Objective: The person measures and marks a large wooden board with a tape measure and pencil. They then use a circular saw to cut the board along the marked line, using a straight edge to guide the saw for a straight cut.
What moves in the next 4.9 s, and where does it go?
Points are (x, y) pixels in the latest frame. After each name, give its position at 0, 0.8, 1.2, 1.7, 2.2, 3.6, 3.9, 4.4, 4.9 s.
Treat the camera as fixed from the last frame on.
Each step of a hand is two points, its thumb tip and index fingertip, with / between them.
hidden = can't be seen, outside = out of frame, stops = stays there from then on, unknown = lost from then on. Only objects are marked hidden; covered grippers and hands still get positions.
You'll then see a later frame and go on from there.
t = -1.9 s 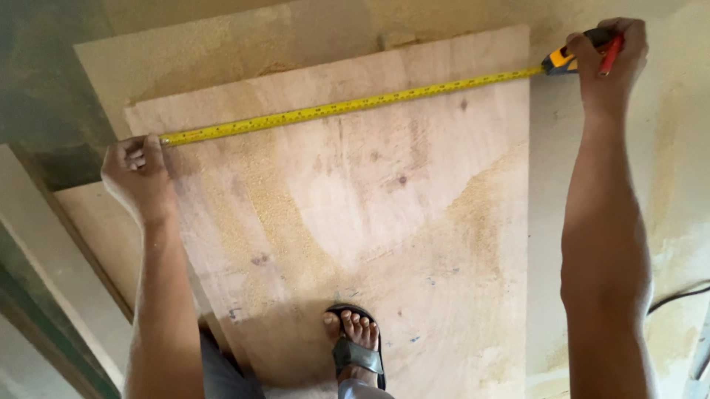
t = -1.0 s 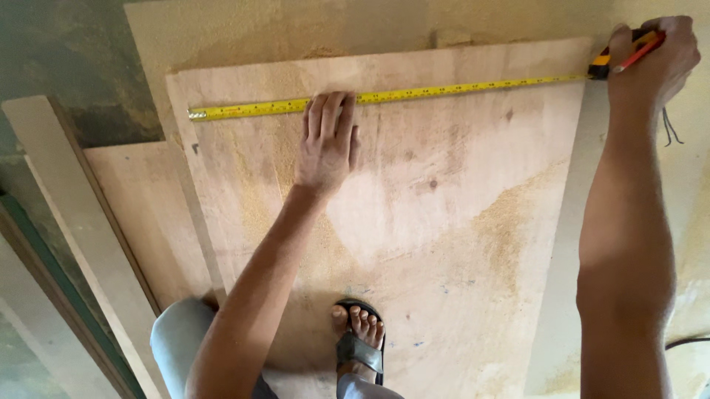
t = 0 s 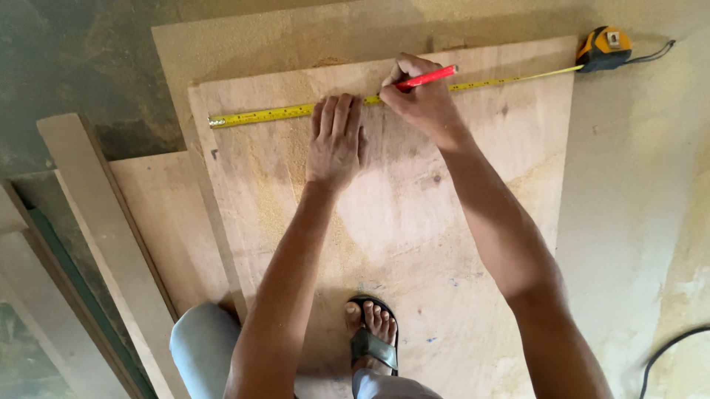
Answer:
red pencil: (426, 78) (422, 80) (423, 80) (426, 80) (425, 90) stops

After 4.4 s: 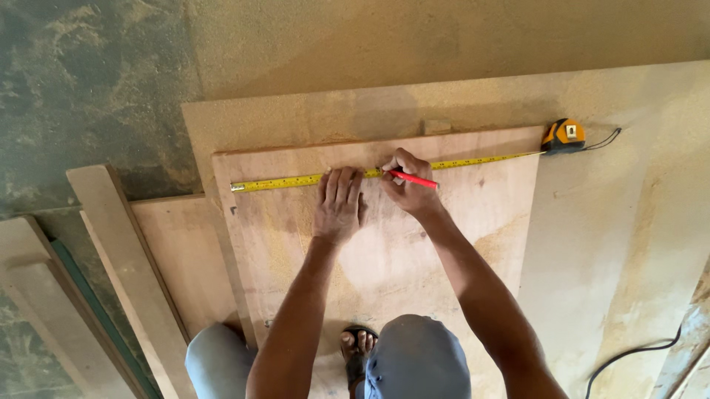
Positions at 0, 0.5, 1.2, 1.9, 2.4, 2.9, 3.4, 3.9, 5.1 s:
yellow and black tape measure: (564, 136) (564, 136) (564, 136) (563, 134) (476, 294) outside outside stops
red pencil: (412, 178) (413, 178) (424, 172) (591, 129) (523, 279) outside outside outside outside
long brown wooden straight edge: (144, 310) (144, 310) (144, 310) (144, 310) (144, 310) (144, 310) (144, 310) (186, 354) (309, 337)
left hand: (361, 196)/(358, 169) (361, 198)/(358, 169) (362, 198)/(358, 170) (359, 197)/(360, 172) (373, 275)/(371, 280) unknown
right hand: (384, 173)/(393, 170) (385, 170)/(394, 168) (395, 160)/(396, 161) (561, 131)/(580, 119) (481, 301)/(490, 285) outside outside outside outside

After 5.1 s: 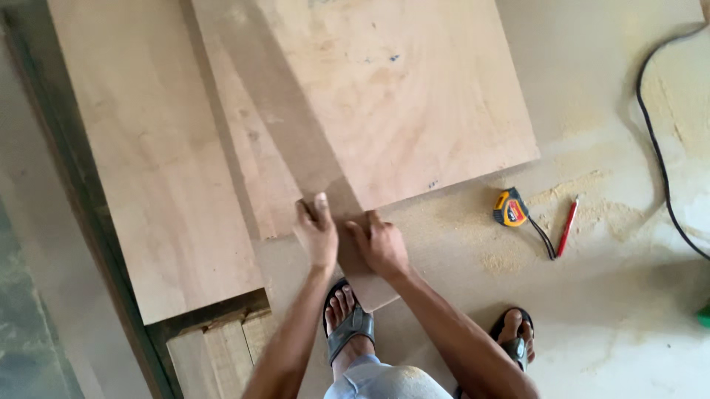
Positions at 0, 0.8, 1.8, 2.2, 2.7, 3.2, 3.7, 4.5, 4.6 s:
long brown wooden straight edge: (277, 100) (338, 107) (338, 115) (336, 121) (341, 134) (339, 135) (339, 141) (338, 89) (330, 59)
left hand: (320, 198)/(321, 210) (366, 214)/(364, 230) (356, 172)/(345, 155) (357, 172)/(346, 154) (357, 172)/(347, 154) (359, 172)/(347, 155) (348, 170)/(340, 154) (330, 171)/(321, 153) (325, 128)/(312, 110)
right hand: (353, 222)/(366, 222) (401, 224)/(405, 218) (401, 211)/(405, 204) (404, 212)/(405, 203) (405, 214)/(407, 203) (404, 214)/(404, 205) (403, 214)/(404, 206) (405, 222)/(417, 225) (401, 167)/(413, 166)

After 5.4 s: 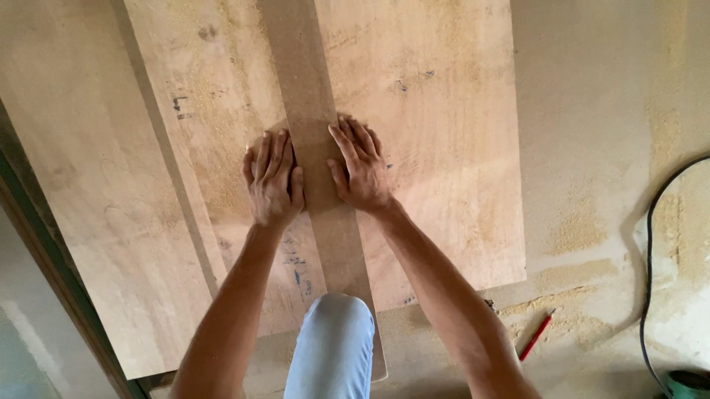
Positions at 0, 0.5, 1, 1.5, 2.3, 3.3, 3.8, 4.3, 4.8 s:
long brown wooden straight edge: (305, 94) (307, 93) (308, 93) (319, 172) (360, 180) (321, 161) (330, 193) (329, 204) (325, 184)
green circular saw: (688, 387) (688, 387) (688, 387) (688, 387) (688, 387) (688, 387) (503, 369) (449, 368) (445, 362)
left hand: (297, 165)/(287, 137) (297, 165)/(289, 138) (297, 165)/(289, 137) (300, 167)/(291, 140) (378, 213)/(362, 178) (351, 205)/(346, 173) (351, 201)/(345, 172) (349, 201)/(344, 178) (347, 201)/(344, 171)
right hand: (333, 159)/(336, 123) (333, 159)/(336, 125) (333, 158)/(337, 123) (384, 214)/(396, 189) outside outside outside/(516, 389) outside outside/(439, 397)

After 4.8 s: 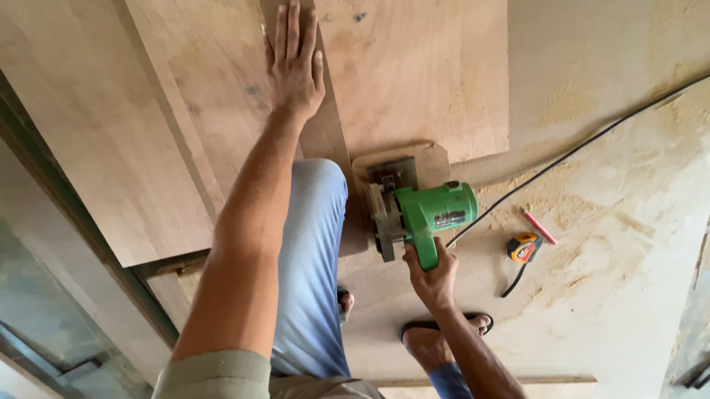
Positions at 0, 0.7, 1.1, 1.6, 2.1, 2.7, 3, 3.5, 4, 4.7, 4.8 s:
long brown wooden straight edge: (291, 28) outside outside outside outside outside outside outside outside outside outside
green circular saw: (419, 213) (418, 199) (417, 184) (417, 156) (413, 118) (405, 70) (400, 54) (409, 73) (402, 6) outside outside
left hand: (317, 50)/(311, 11) (316, 56)/(309, 14) (315, 53)/(309, 12) (316, 53)/(310, 14) (316, 50)/(310, 10) (317, 52)/(311, 9) (317, 55)/(309, 14) outside outside outside outside
right hand: (408, 246)/(414, 246) (406, 228)/(410, 226) (407, 207)/(409, 208) (402, 173)/(405, 171) (397, 122)/(400, 125) (385, 63)/(388, 72) (378, 39)/(382, 52) (380, 42)/(385, 55) outside outside outside

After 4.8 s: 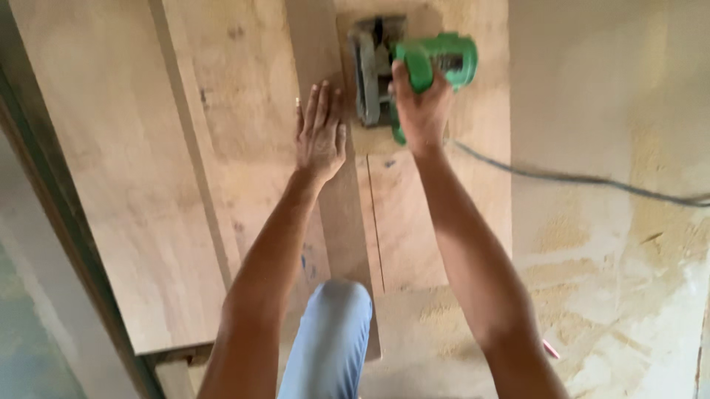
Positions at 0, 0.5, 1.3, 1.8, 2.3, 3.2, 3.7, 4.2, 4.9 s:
long brown wooden straight edge: (322, 116) (321, 101) (324, 87) (319, 73) (312, 37) (306, 4) (314, 22) (309, 17) (314, 86)
green circular saw: (413, 69) (409, 56) outside outside outside outside outside outside outside
left hand: (341, 123)/(336, 89) (326, 24)/outside (328, 23)/outside outside outside outside outside outside outside
right hand: (398, 65)/(398, 73) (395, 61)/(395, 75) outside outside outside outside outside outside (537, 115)/(555, 110)

